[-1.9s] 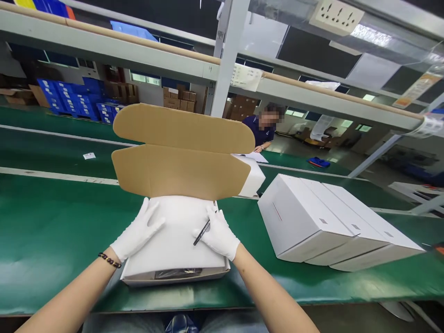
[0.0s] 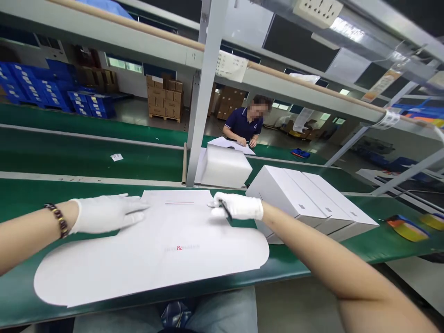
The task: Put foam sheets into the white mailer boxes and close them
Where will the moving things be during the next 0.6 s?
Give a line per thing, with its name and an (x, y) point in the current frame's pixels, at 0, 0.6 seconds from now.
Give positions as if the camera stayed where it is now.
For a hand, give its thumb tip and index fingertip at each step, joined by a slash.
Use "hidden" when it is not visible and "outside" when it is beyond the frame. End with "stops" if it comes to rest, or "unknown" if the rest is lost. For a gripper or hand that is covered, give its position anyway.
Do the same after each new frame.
white mailer box: (177, 227) (180, 212)
left hand: (146, 218)/(151, 207) (173, 247)/(175, 216)

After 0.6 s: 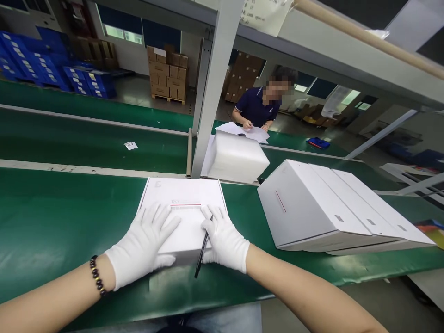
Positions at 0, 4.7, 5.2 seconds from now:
white mailer box: (182, 217) (292, 232) (308, 224)
black pen: (203, 250) (227, 302) (224, 214)
white mailer box: (311, 208) (311, 208) (345, 220)
white mailer box: (361, 211) (361, 211) (384, 228)
white mailer box: (397, 213) (397, 213) (428, 238)
left hand: (174, 257)/(177, 220) (252, 257)/(244, 218) (237, 256)/(238, 239)
right hand: (200, 263)/(200, 229) (214, 309)/(210, 284) (227, 200)/(225, 204)

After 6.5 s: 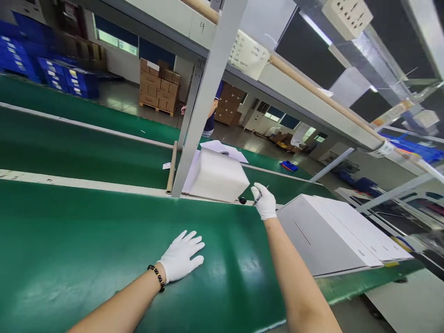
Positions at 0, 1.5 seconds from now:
left hand: (202, 258)/(204, 245) (181, 245)/(178, 226)

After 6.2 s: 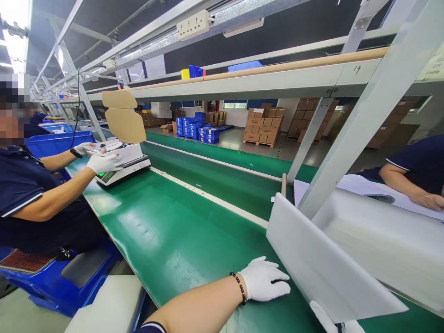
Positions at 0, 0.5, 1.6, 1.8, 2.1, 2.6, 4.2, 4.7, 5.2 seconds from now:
white mailer box: (121, 151) (121, 151) (164, 221) (215, 279) (264, 321) (266, 305) outside (274, 327) (272, 327)
white foam sheet: hidden (328, 263) (296, 250) (281, 277) (265, 307) (265, 292) hidden hidden hidden
black pen: hidden (341, 329) outside outside outside (304, 307) outside outside outside
left hand: (290, 289)/(292, 283) (290, 290)/(292, 283) (189, 239)/(188, 233) outside/(253, 328) (218, 238)/(216, 222) (258, 253)/(253, 231) outside (245, 286)/(261, 290) unknown

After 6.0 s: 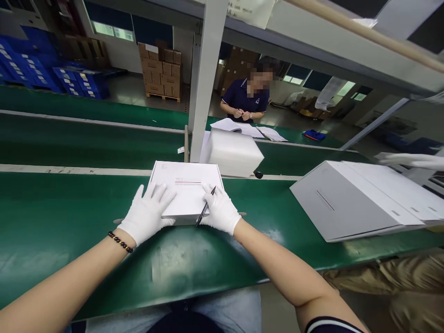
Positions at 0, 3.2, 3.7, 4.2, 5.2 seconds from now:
white mailer box: (185, 191) (164, 239) (165, 241) (281, 222) (328, 208)
black pen: (205, 207) (257, 175) (277, 184) (258, 240) (243, 156)
right hand: (199, 222)/(200, 202) (233, 175)/(238, 193) (251, 170)/(247, 186) (250, 224)/(268, 215) (241, 152)/(244, 147)

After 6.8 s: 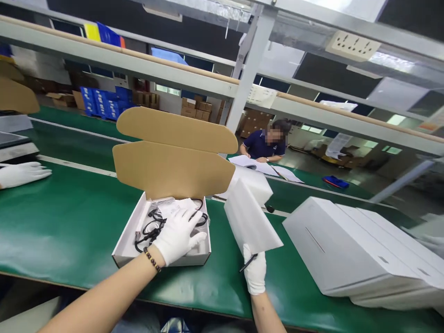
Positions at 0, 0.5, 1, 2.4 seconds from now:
white mailer box: (165, 229) (169, 233) (176, 227) hidden
white foam sheet: (250, 220) (215, 222) (177, 224) (180, 224)
black pen: (248, 263) (217, 261) (180, 258) hidden
left hand: (202, 234)/(200, 222) (198, 238)/(201, 232) (155, 247)/(165, 221) unknown

